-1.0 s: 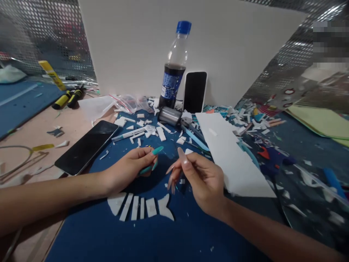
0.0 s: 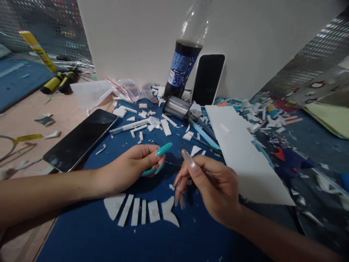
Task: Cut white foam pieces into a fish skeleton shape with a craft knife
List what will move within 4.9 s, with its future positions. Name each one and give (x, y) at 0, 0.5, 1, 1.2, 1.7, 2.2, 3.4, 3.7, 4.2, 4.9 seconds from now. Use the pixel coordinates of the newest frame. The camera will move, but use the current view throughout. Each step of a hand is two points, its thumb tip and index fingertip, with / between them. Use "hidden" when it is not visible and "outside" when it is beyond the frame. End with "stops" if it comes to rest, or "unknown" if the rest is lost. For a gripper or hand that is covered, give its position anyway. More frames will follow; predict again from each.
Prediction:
thin wire: (173, 164) (173, 165) (173, 165) (173, 165) (174, 165) (172, 163) hidden hidden (172, 150) (177, 153)
left hand: (170, 153)/(158, 166) (170, 154)/(157, 169) (170, 154)/(157, 169) (170, 155)/(158, 168) (170, 154)/(158, 169) (169, 155)/(158, 169) (170, 146)/(159, 162) (169, 145)/(159, 161) (165, 139)/(158, 155) (169, 150)/(160, 162)
right hand: (188, 162)/(180, 178) (188, 163)/(179, 179) (188, 163)/(180, 178) (188, 163)/(178, 178) (188, 162)/(179, 178) (184, 160)/(179, 176) (176, 154)/(176, 170) (171, 155)/(171, 171) (180, 151)/(179, 166) (192, 151)/(181, 161)

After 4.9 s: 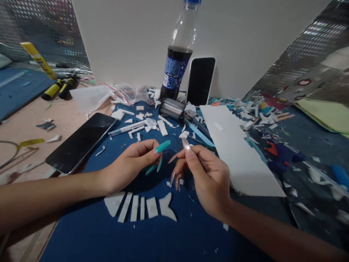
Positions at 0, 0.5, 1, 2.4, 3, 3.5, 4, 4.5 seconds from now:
thin wire: (171, 151) (171, 151) (170, 153) (168, 157) hidden hidden hidden hidden
left hand: (164, 148)/(156, 160) (165, 148)/(158, 158) (165, 148)/(156, 159) (164, 146)/(159, 157) (157, 144)/(145, 159) (162, 151)/(150, 165) (165, 207)/(158, 208) (153, 237)/(156, 230)
right hand: (185, 148)/(176, 157) (186, 151)/(176, 157) (185, 153)/(175, 160) (176, 153)/(170, 159) (168, 155)/(166, 169) (186, 145)/(163, 171) (178, 146)/(180, 164) (182, 145)/(183, 164)

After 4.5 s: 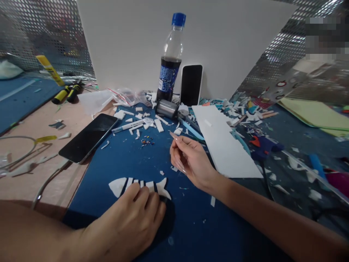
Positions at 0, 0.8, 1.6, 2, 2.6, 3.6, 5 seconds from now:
thin wire: hidden (172, 147) (165, 149) (166, 150) (166, 151) (166, 151) (158, 144)
left hand: (152, 213)/(154, 208) (159, 142)/(152, 155) (163, 146)/(156, 156) (162, 144)/(156, 154) (164, 146)/(160, 152) (164, 146)/(160, 153) (144, 137)/(139, 146)
right hand: (174, 136)/(175, 150) (181, 140)/(175, 151) (172, 149)/(169, 154) (174, 152)/(171, 156) (173, 152)/(172, 158) (173, 152)/(170, 158) (167, 147)/(167, 162)

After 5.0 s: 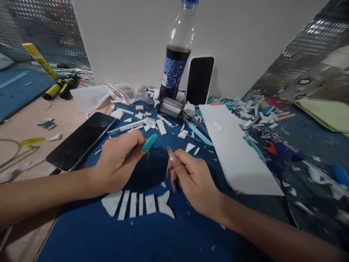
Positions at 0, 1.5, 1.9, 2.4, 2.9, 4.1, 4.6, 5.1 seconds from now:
thin wire: (159, 153) (159, 151) hidden hidden hidden hidden (172, 157) (167, 161)
left hand: (144, 144)/(137, 156) (147, 142)/(141, 154) (148, 144)/(146, 157) (159, 148)/(152, 161) (160, 152)/(150, 161) (133, 140)/(129, 147) (164, 153)/(155, 174) (165, 152)/(156, 172)
right hand: (170, 156)/(170, 175) (169, 155)/(171, 172) (169, 156)/(170, 172) (183, 143)/(167, 157) (169, 149)/(171, 167) (174, 145)/(177, 162) (181, 153)/(177, 166) (175, 164)/(177, 174)

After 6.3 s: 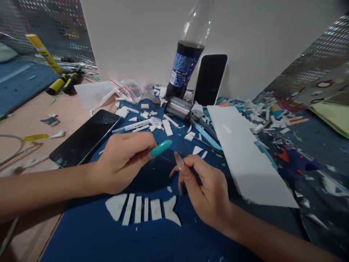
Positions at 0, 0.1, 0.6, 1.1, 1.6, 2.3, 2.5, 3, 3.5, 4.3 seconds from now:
thin wire: (166, 160) (171, 162) hidden hidden hidden (174, 161) (171, 163) stops
left hand: (157, 148)/(150, 163) (154, 150)/(149, 164) (162, 156)/(156, 166) (150, 151)/(141, 156) (143, 153)/(141, 158) (169, 151)/(162, 168) (169, 153)/(163, 171) stops
right hand: (179, 163)/(176, 176) (181, 161)/(179, 177) (196, 145)/(172, 175) (187, 146)/(187, 166) (184, 146)/(180, 157) (184, 165)/(184, 178) (181, 167)/(181, 180) stops

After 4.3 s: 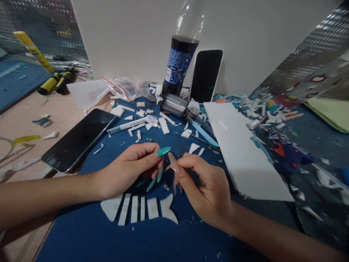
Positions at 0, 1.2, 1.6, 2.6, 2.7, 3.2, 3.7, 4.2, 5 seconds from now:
left hand: (165, 152)/(158, 169) (165, 150)/(159, 169) (165, 150)/(158, 168) (165, 150)/(158, 168) (165, 150)/(158, 168) (164, 153)/(154, 168) (148, 145)/(140, 164) (164, 163)/(153, 172) (147, 137)/(136, 138)
right hand: (176, 164)/(176, 178) (177, 165)/(175, 178) (176, 164)/(175, 176) (176, 164)/(174, 175) (175, 164)/(173, 175) (172, 162)/(173, 175) (177, 161)/(177, 180) (180, 154)/(174, 174) (179, 147)/(181, 167)

